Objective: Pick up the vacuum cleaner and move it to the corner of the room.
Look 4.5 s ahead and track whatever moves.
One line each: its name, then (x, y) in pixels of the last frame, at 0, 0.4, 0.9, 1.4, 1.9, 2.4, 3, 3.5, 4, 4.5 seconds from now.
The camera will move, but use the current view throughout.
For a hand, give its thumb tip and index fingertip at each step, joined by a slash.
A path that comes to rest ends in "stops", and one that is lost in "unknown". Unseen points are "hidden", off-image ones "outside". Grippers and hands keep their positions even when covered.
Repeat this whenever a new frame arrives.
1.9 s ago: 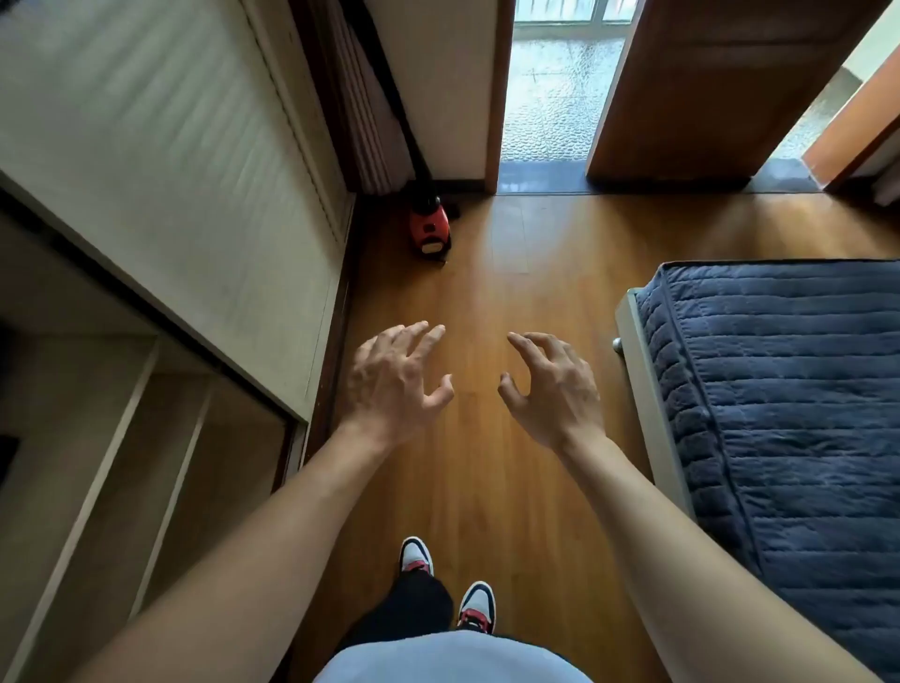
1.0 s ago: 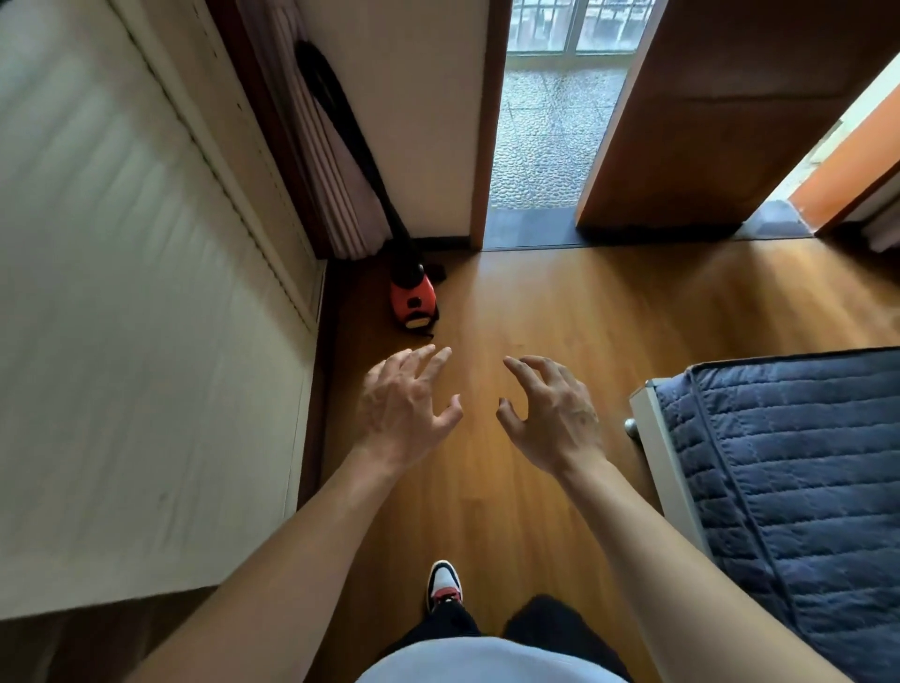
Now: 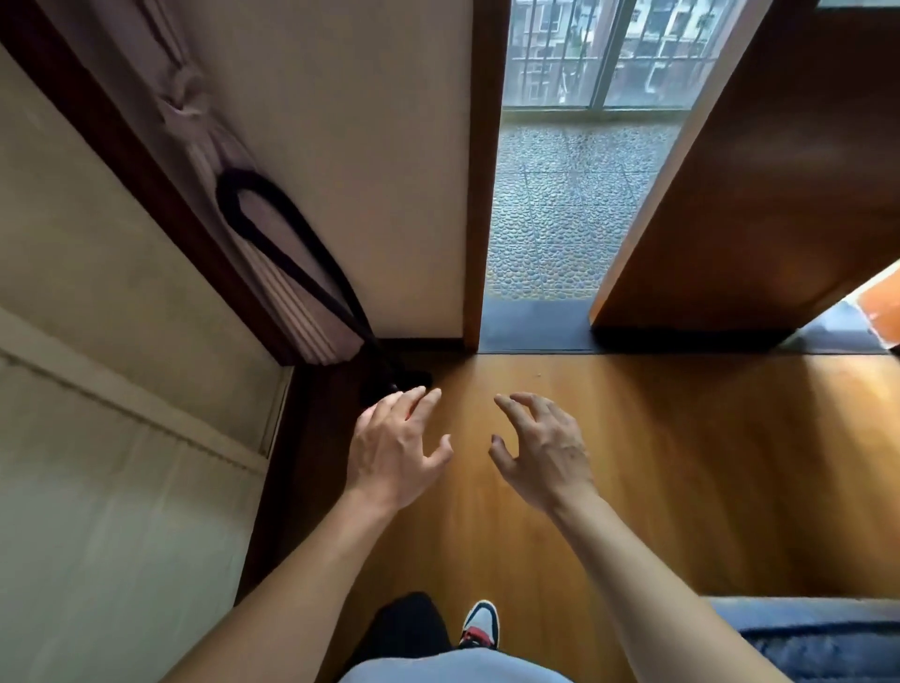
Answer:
red and black vacuum cleaner: (382, 389) (382, 389) (382, 389) (382, 389) (382, 389) (382, 389) (387, 411) (386, 408) (378, 411) (344, 391)
black power cord with plug: hidden hidden hidden (394, 440) (394, 440) (394, 440) (394, 440) (385, 436) (374, 431) (359, 424)
left hand: (448, 435)/(433, 393) (426, 335)/(413, 310) (352, 261)/(335, 250) (339, 281)/(307, 278) (360, 319)/(332, 320) (378, 372)/(361, 375) (377, 385)/(368, 388) (378, 379)/(365, 380) (367, 383)/(361, 385) (326, 349)/(318, 352)
right hand: (492, 439)/(500, 399) (462, 341)/(465, 309) (390, 260)/(388, 241) (372, 264)/(360, 251) (377, 286)/(364, 272) (375, 337)/(366, 323) (350, 338)/(345, 322) (341, 329)/(350, 329) (341, 328)/(354, 328) (294, 285)/(308, 284)

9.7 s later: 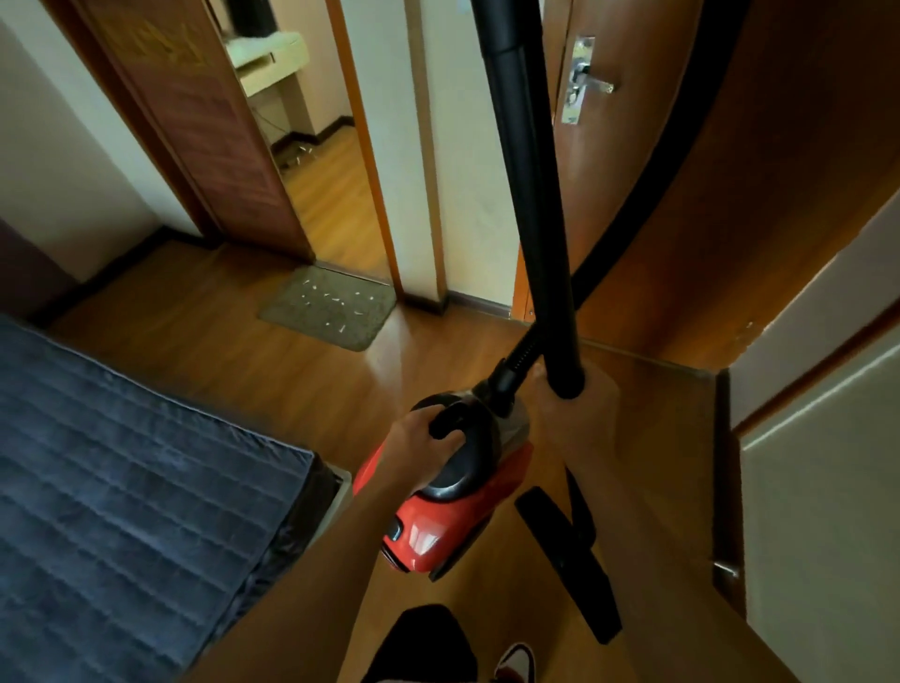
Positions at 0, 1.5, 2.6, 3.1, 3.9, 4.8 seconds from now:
red and black vacuum cleaner: (443, 487) (282, 230) (143, 193) (69, 183) outside outside
left hand: (457, 434)/(457, 438) (269, 203)/(269, 203) (127, 174)/(126, 172) (51, 166)/(49, 167) outside outside
right hand: (532, 375)/(553, 396) (282, 150)/(288, 153) (122, 123)/(127, 117) (48, 110)/(51, 104) outside outside

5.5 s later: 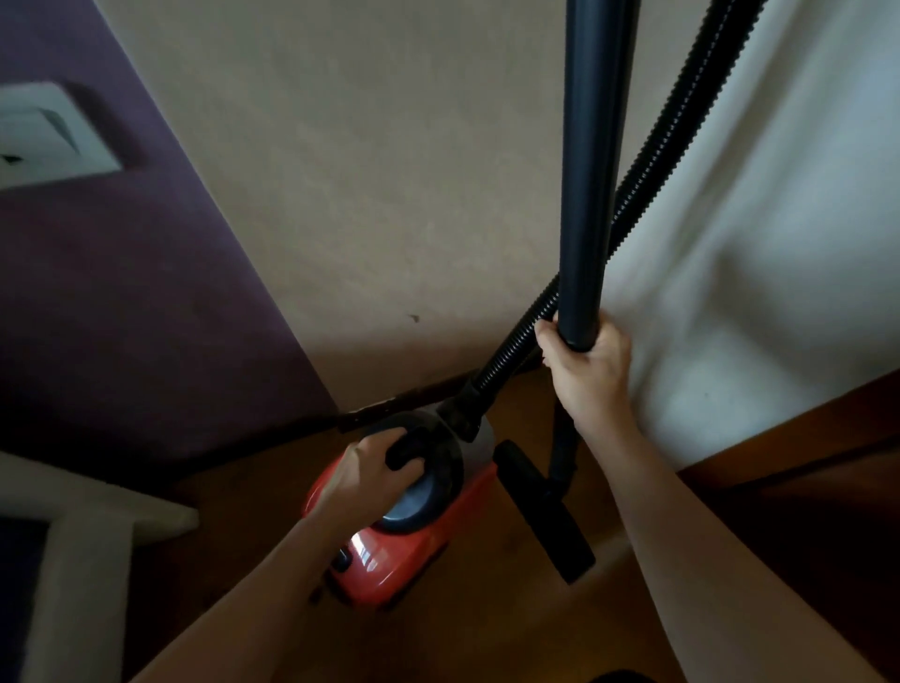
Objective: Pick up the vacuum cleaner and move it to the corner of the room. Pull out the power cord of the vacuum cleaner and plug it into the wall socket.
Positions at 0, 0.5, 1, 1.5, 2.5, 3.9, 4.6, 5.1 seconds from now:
red and black vacuum cleaner: (398, 507) (441, 486) (455, 463) (456, 458) (455, 450) stops
black power cord with plug: (283, 601) (403, 538) (403, 538) (403, 538) (403, 538) (403, 538) (403, 538) (343, 542)
left hand: (418, 464)/(417, 461) (458, 452)/(457, 455) (473, 424)/(471, 427) (478, 420)/(473, 422) (476, 422)/(464, 391) (354, 540)/(345, 513) (394, 494)/(389, 469) (383, 487)/(391, 477)
right hand: (540, 320)/(554, 340) (557, 342)/(567, 352) (574, 329)/(579, 334) (568, 326)/(574, 331) (552, 348)/(581, 322) (408, 521)/(401, 483) (435, 446)/(445, 431) (433, 442)/(447, 431)

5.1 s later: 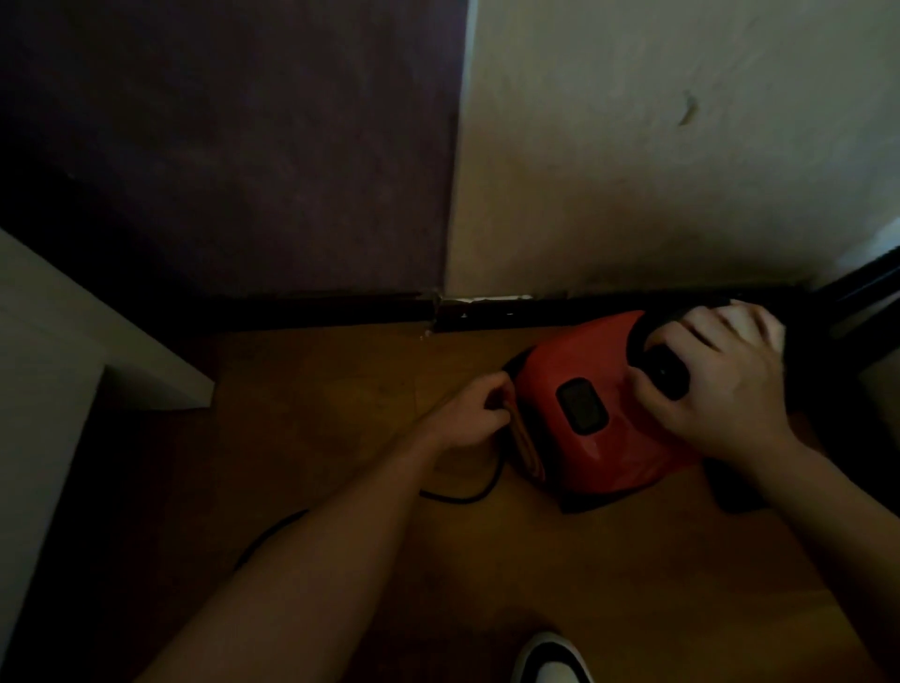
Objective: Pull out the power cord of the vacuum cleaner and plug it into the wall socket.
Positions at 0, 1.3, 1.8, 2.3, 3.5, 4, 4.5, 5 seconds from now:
black power cord with plug: (471, 497) (472, 486) (373, 480) (441, 569) (421, 503) (338, 465) (391, 599) (432, 455)
left hand: (502, 420)/(513, 408) (476, 482)/(474, 490) (420, 392)/(433, 402) (558, 508)/(531, 485) (424, 492)/(399, 470) (353, 351)/(363, 397) (407, 358)/(423, 462) (543, 450)/(525, 407)

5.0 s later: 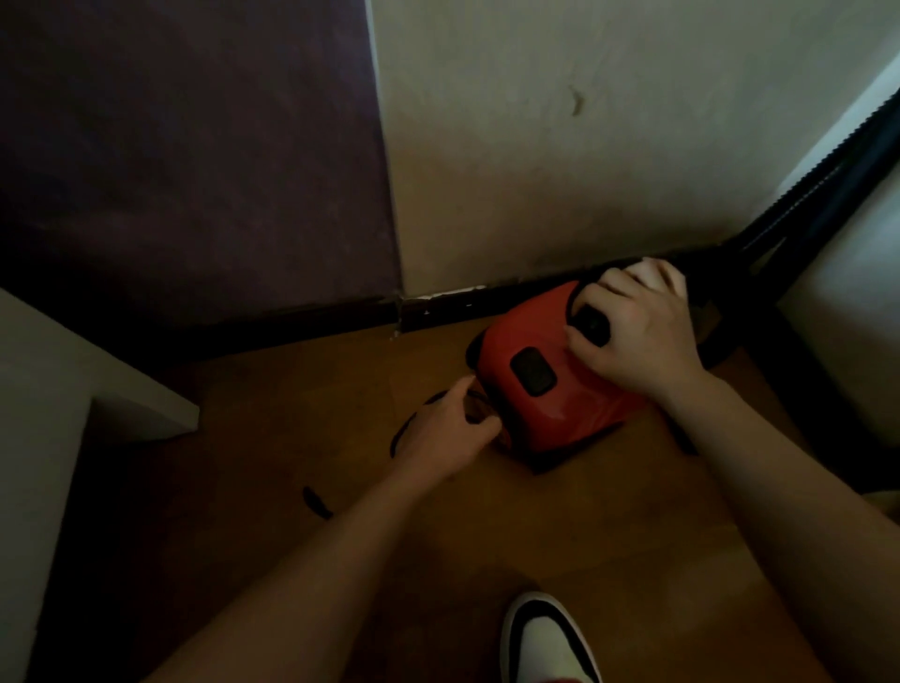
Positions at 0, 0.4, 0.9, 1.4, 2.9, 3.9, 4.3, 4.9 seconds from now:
black power cord with plug: (402, 434) (469, 489) (435, 476) (383, 426) (441, 483) (471, 454) (426, 435) (347, 385)
left hand: (502, 415)/(484, 382) (507, 433)/(493, 459) (470, 465)/(464, 483) (419, 366)/(417, 380) (456, 484)/(419, 481) (503, 459)/(495, 465) (442, 440)/(441, 437) (388, 329)/(387, 349)

